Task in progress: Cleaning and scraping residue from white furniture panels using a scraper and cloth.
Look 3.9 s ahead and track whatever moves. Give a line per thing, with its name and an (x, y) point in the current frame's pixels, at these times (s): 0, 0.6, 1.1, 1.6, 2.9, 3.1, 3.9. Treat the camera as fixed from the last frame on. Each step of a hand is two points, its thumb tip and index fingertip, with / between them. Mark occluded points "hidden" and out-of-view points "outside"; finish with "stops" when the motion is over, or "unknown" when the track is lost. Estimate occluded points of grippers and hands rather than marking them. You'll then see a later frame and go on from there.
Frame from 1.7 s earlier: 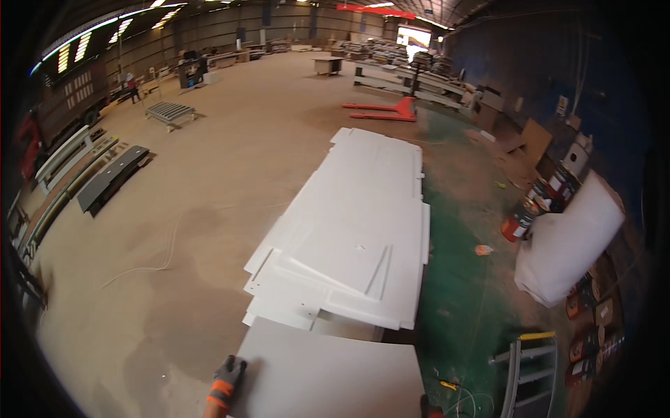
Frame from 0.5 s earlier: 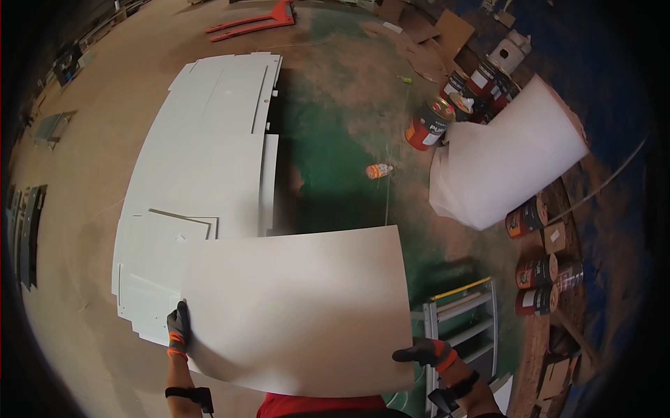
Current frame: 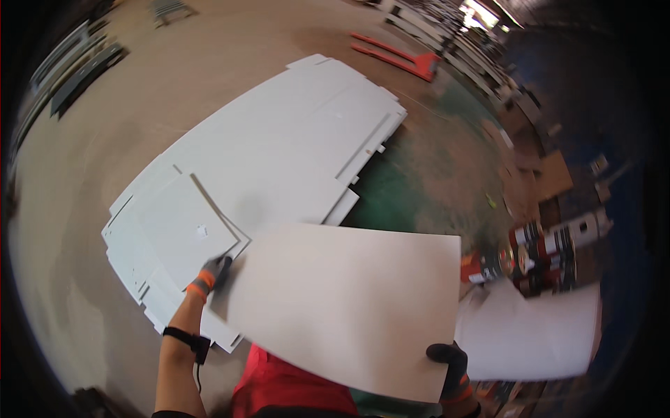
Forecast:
plain white panel: (345, 303) (316, 136) (299, 120) (295, 142) (289, 153) (287, 153) (287, 166)
small white panel with label: (183, 230) (183, 230) (183, 230) (183, 230) (232, 199) stops
left hand: (229, 255)/(228, 256) (257, 366)/(260, 369) (307, 334)/(310, 336) (192, 282)/(179, 291) (227, 218)/(208, 225) (231, 222)/(212, 228) (228, 231)/(213, 226)
right hand: (431, 352)/(417, 331) (352, 143)/(345, 140) (324, 141)/(320, 143) (335, 166)/(327, 168) (329, 184)/(328, 191) (327, 186)/(327, 192) (315, 170)/(315, 158)

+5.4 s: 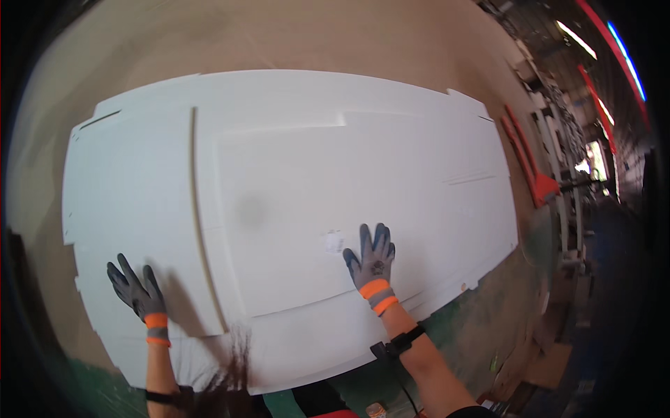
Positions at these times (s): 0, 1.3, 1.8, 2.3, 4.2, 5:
small white panel with label: (293, 214) (307, 211) (269, 218) (282, 226) hidden hidden
long white panel: (147, 219) (145, 257) (165, 220) (172, 221) hidden hidden
left hand: (149, 267)/(124, 252) (176, 292)/(152, 273) (103, 245)/(94, 244) (104, 244)/(85, 245) outside unknown
right hand: (352, 253)/(370, 228) (344, 246)/(363, 225) (343, 261)/(362, 244) (342, 263)/(363, 250) (42, 314)/(47, 311) unknown

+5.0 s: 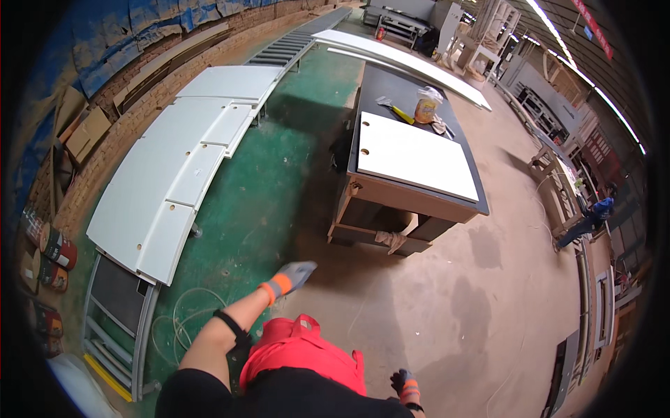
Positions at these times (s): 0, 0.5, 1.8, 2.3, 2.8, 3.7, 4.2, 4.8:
white panel with two hinge holes: (417, 157) (417, 149) (389, 187) (384, 203) stops
beige cloth: (440, 126) (440, 126) (440, 126) (439, 121) (458, 139) (462, 155) (401, 134) (323, 136)
yellow-handled scraper: (398, 111) (398, 111) (398, 111) (398, 111) (398, 111) (398, 111) (391, 109) (479, 168)
left hand: (315, 273)/(319, 271) (388, 173)/(393, 162) (385, 131)/(382, 117) (400, 140)/(396, 127) (395, 138)/(391, 125) (389, 132)/(384, 124) (416, 154)/(411, 144) (315, 114)/(310, 114)
right hand: (391, 377)/(388, 375) (453, 329)/(447, 335) (442, 143)/(449, 135) (437, 121)/(443, 120) (465, 146)/(467, 140) (464, 159)/(468, 158) (393, 118)/(398, 108) (473, 173)/(477, 168)

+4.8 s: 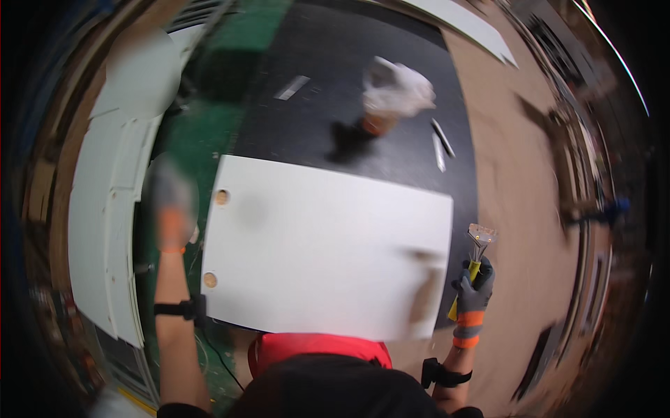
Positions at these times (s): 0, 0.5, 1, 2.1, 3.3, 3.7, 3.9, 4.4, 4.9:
beige cloth: (183, 214) (376, 188) (369, 192) (382, 177) (419, 278) (379, 236) (343, 222) (206, 157) (177, 338)
yellow-handled scraper: (473, 263) (415, 353) (418, 344) (443, 269) (424, 197) (351, 178) (296, 167) (201, 128) (456, 266)
left hand: (158, 184)/(156, 180) (372, 180)/(383, 162) (374, 181)/(380, 165) (374, 187)/(385, 170) (415, 305)/(427, 290) (387, 259)/(395, 243) (358, 244)/(365, 225) (229, 179)/(225, 164) (172, 331)/(167, 324)
right hand: (458, 268)/(472, 251) (398, 369)/(415, 351) (404, 362)/(416, 345) (436, 288)/(442, 267) (433, 206)/(420, 199) (369, 183)/(356, 180) (319, 171)/(304, 167) (234, 135)/(221, 118) (455, 253)/(461, 229)

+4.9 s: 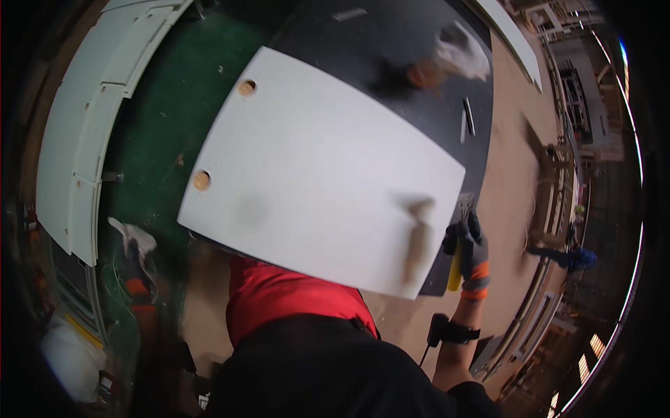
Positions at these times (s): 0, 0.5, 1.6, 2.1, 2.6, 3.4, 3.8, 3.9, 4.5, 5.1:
beige cloth: (138, 251) (155, 238) (180, 287) (146, 247) (149, 194) (160, 190) (160, 197) (154, 198) (147, 198) (162, 189)
yellow-handled scraper: (459, 238) (457, 277) (357, 245) (240, 201) (259, 238) (237, 227) (232, 216) (230, 217) (230, 205) (232, 227)
left hand: (135, 242)/(131, 233) (144, 234)/(135, 221) (176, 294)/(161, 281) (141, 252)/(129, 237) (142, 197)/(138, 181) (152, 194)/(148, 176) (152, 202)/(149, 185) (148, 203)/(144, 186) (139, 202)/(135, 186) (156, 194)/(153, 176)
right hand: (460, 225)/(467, 207) (464, 283)/(463, 285) (367, 258)/(346, 243) (236, 209)/(229, 202) (258, 262)/(239, 230) (248, 252)/(226, 229) (231, 231)/(212, 218) (239, 229)/(221, 217) (223, 222)/(201, 207) (229, 257)/(219, 221)

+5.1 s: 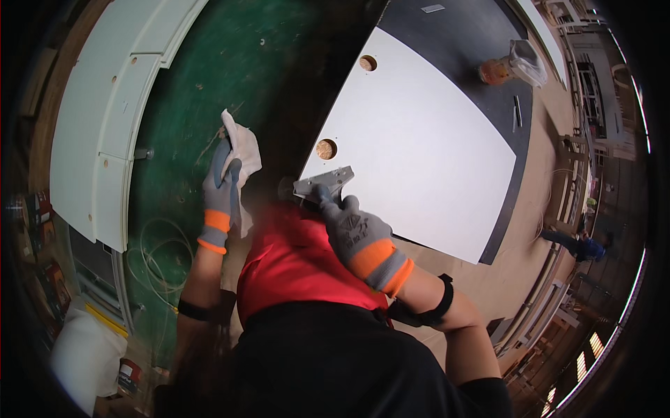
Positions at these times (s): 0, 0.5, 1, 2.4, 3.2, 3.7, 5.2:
beige cloth: (243, 157) (252, 148) (270, 124) (315, 99) (456, 13) (502, 44) (502, 44)
yellow-handled scraper: (330, 196) (349, 138) (361, 126) (453, 52) (466, 78) stops
white cloth: (528, 63) (528, 63) (528, 63) (528, 63) (503, 58) (545, 92) (544, 156)
plastic bottle with orange label: (496, 71) (496, 71) (496, 71) (496, 71) (496, 71) (504, 70) (509, 81)
left hand: (237, 162)/(229, 142) (244, 151)/(235, 132) (259, 147)/(251, 122) (309, 132)/(302, 115) (432, 15)/outside (485, 71)/(491, 38) (495, 82)/(503, 63)
right hand: (337, 227)/(323, 190) (350, 157)/(347, 123) (362, 144)/(357, 115) (463, 65)/(459, 50) (496, 72)/(507, 41) (553, 106)/(541, 82) (540, 167)/(532, 151)

